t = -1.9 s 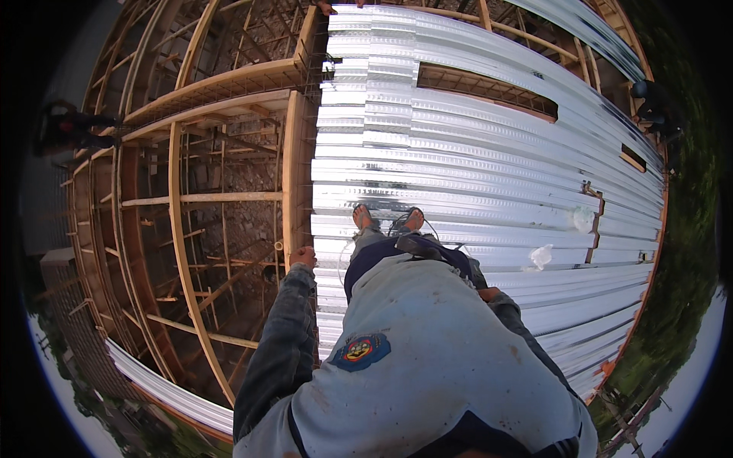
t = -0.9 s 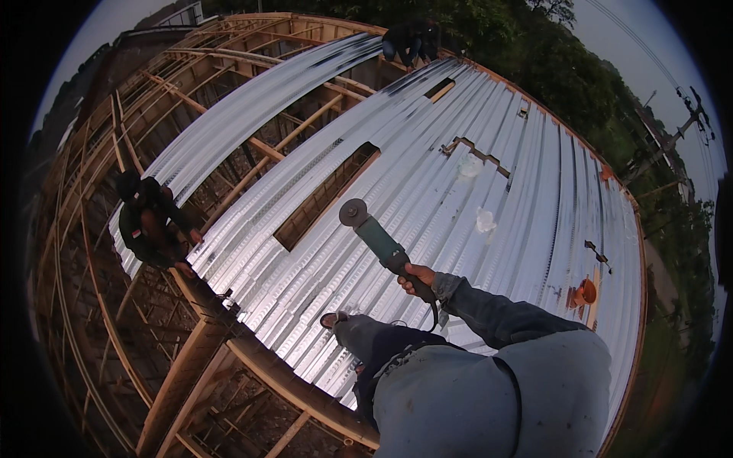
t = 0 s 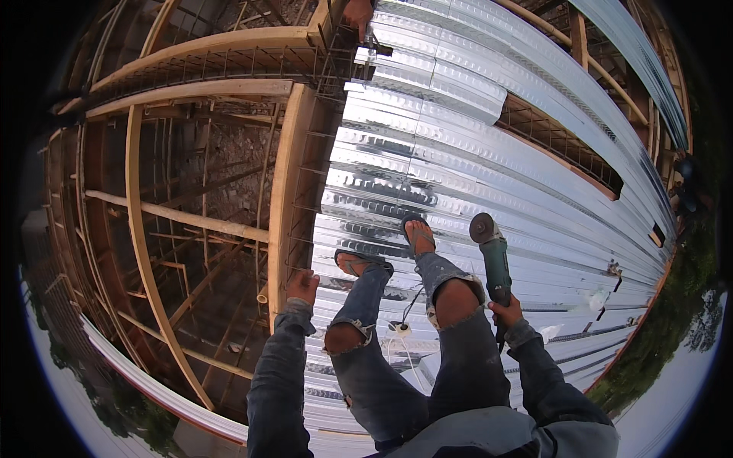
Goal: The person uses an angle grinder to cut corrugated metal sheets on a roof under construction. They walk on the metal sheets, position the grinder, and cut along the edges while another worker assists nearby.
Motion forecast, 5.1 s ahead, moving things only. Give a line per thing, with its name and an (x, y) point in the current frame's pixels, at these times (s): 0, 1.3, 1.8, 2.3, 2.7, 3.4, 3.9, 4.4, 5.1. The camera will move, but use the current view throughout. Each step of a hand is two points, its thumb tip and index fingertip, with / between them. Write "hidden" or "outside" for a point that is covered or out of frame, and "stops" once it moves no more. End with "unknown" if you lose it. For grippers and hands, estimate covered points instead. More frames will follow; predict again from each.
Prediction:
green corded angle grinder: (495, 261) (399, 96) (403, 115) (391, 111) (390, 110) (390, 105) (389, 104) (388, 103) (382, 118)
left hand: (317, 277)/(311, 273) (355, 218)/(345, 209) (355, 218)/(346, 211) (354, 217)/(346, 209) (355, 217)/(347, 210) (357, 216)/(348, 208) stops
right hand: (490, 305)/(494, 299) (420, 125)/(423, 100) (410, 152)/(415, 141) (390, 143)/(396, 136) (388, 140)/(396, 133) (387, 137)/(395, 132) (386, 132)/(393, 130) (384, 129)/(391, 128) (378, 144)/(388, 139)

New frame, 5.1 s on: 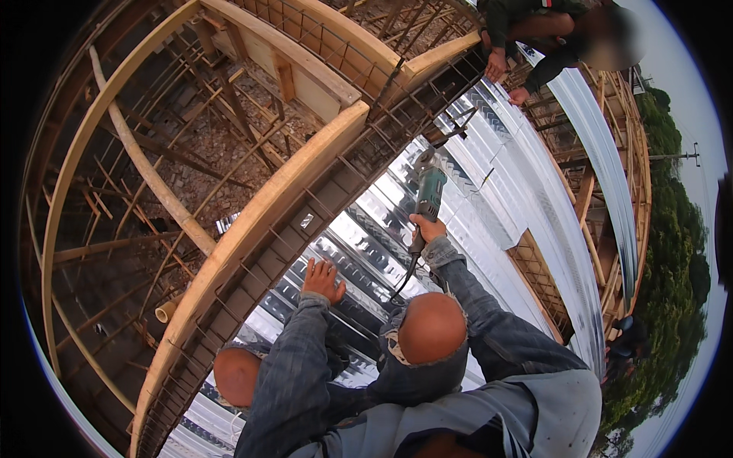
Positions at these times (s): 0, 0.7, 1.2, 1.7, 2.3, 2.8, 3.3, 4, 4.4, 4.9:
green corded angle grinder: (429, 191) (432, 180) (433, 175) (431, 175) (445, 218) (395, 247) (325, 261) (260, 260) (271, 258) (267, 258)
left hand: (343, 283)/(334, 266) (343, 283)/(334, 267) (344, 282)/(335, 266) (343, 281)/(335, 265) (339, 281)/(334, 267) (380, 281)/(372, 270) (315, 261)/(329, 248) (270, 262)/(283, 253) (278, 251)/(292, 251) (271, 252)/(288, 253)
right hand: (411, 215)/(419, 217) (413, 203)/(420, 206) (413, 199)/(419, 203) (412, 196)/(416, 201) (436, 251)/(437, 251) (405, 298)/(396, 280) (366, 314)/(343, 291) (415, 280)/(416, 270) (382, 300)/(382, 286) (385, 297)/(386, 285)

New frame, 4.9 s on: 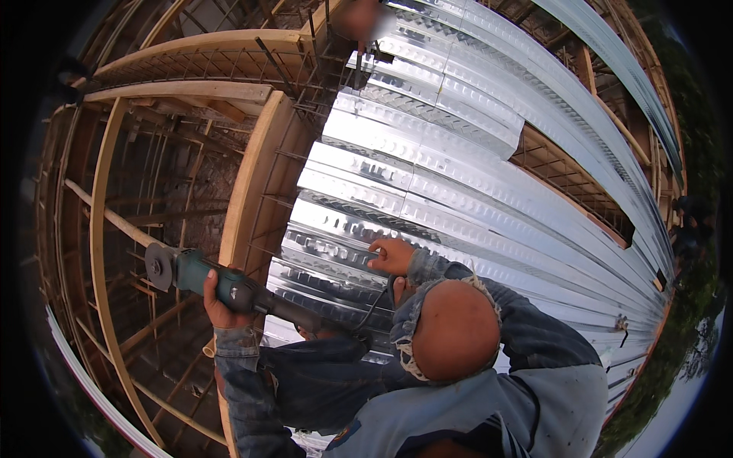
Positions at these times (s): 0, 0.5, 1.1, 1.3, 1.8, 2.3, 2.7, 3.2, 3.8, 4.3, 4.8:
green corded angle grinder: (210, 278) (210, 315) (209, 325) (209, 317) (323, 201) (350, 200) (335, 215) (359, 195) (404, 139) (387, 133) (387, 130)
left hand: (208, 272)/(228, 266) (214, 317)/(227, 309) (213, 327)/(224, 319) (213, 320)/(227, 313) (341, 204)/(339, 199) (363, 208)/(371, 206) (344, 221)/(356, 220) (341, 222)/(341, 220) (237, 225)/(232, 234) stops
right hand: (370, 265)/(373, 252) (363, 126)/(360, 104) (366, 133)/(361, 98) (350, 126)/(352, 100) (363, 257)/(354, 235) (372, 260)/(370, 241) (360, 270)/(356, 250) (371, 251)/(374, 225) (400, 189)/(416, 169) (375, 174)/(390, 159) (374, 172)/(390, 157)

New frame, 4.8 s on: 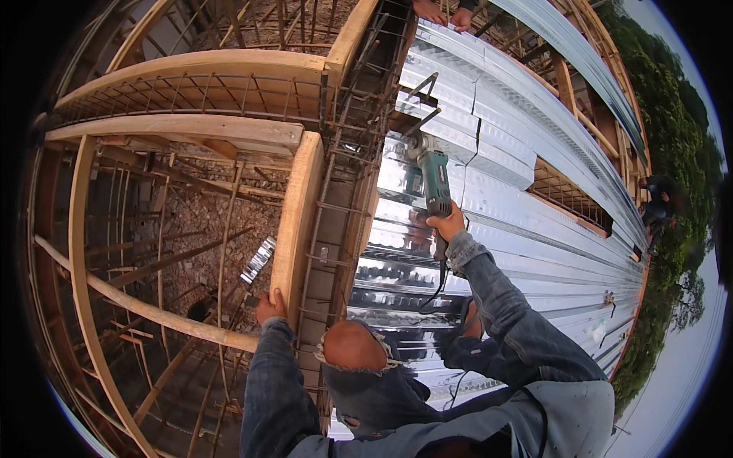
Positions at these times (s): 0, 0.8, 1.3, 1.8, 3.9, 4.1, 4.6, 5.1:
right hand: (428, 220)/(437, 203) (425, 217)/(435, 203) (427, 217)/(439, 201) (425, 215)/(438, 201) (415, 217)/(427, 203) stops

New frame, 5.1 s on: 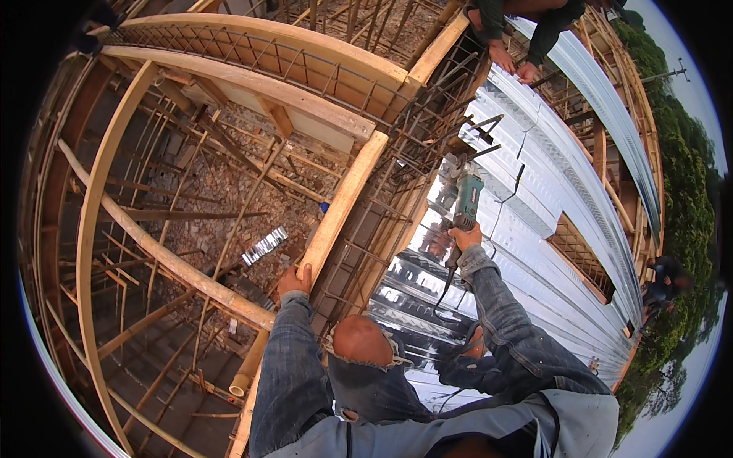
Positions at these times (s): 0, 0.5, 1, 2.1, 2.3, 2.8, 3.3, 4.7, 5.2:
green corded angle grinder: (467, 198) (468, 198) (468, 198) (496, 177) (488, 173) (486, 172) (484, 170) (400, 326) (346, 404)
left hand: (309, 266)/(295, 270) (309, 266)/(295, 268) (308, 266)/(294, 269) (344, 291)/(321, 282) (398, 331)/(376, 312) (402, 334)/(380, 310) (403, 333)/(383, 310) (397, 343)/(400, 312) (364, 410)/(348, 382)
right hand: (450, 231)/(465, 221) (451, 230)/(465, 221) (451, 230)/(465, 222) (520, 206)/(514, 179) (513, 201)/(507, 174) (510, 202)/(506, 174) (508, 200)/(507, 170) (441, 346)/(428, 345) (436, 305)/(432, 294)

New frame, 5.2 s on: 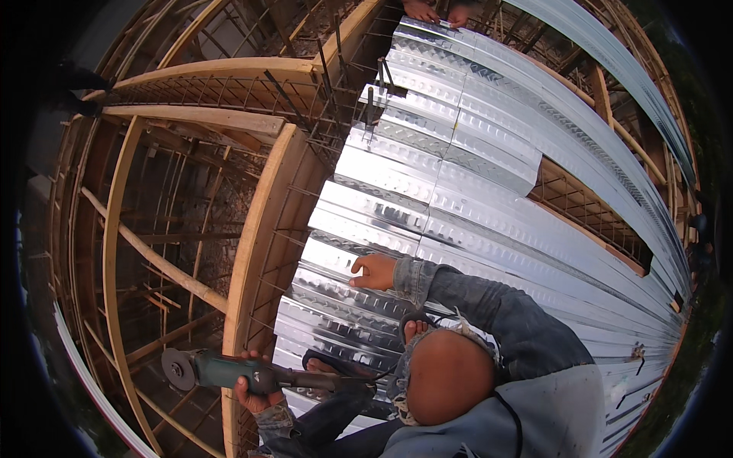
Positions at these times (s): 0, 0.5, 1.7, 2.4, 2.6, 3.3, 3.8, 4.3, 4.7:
green corded angle grinder: (226, 371) (161, 420) (184, 413) (184, 413) (182, 414) (182, 414) (166, 387) (101, 369) (136, 300)
left hand: (240, 381)/(237, 354) (159, 416)/(161, 397) (175, 409)/(187, 397) (175, 408)/(187, 398) (176, 408)/(187, 399) (177, 412)/(190, 404) (159, 380)/(170, 370) (107, 378)/(112, 343) (139, 305)/(155, 278)
right hand: (348, 287)/(356, 276) (355, 312)/(357, 295) (378, 367)/(388, 358) (365, 321)/(373, 318) (366, 301)/(371, 298) (390, 171)/(393, 169) (383, 186)/(386, 183) (497, 86)/(497, 86) (482, 115)/(482, 115)

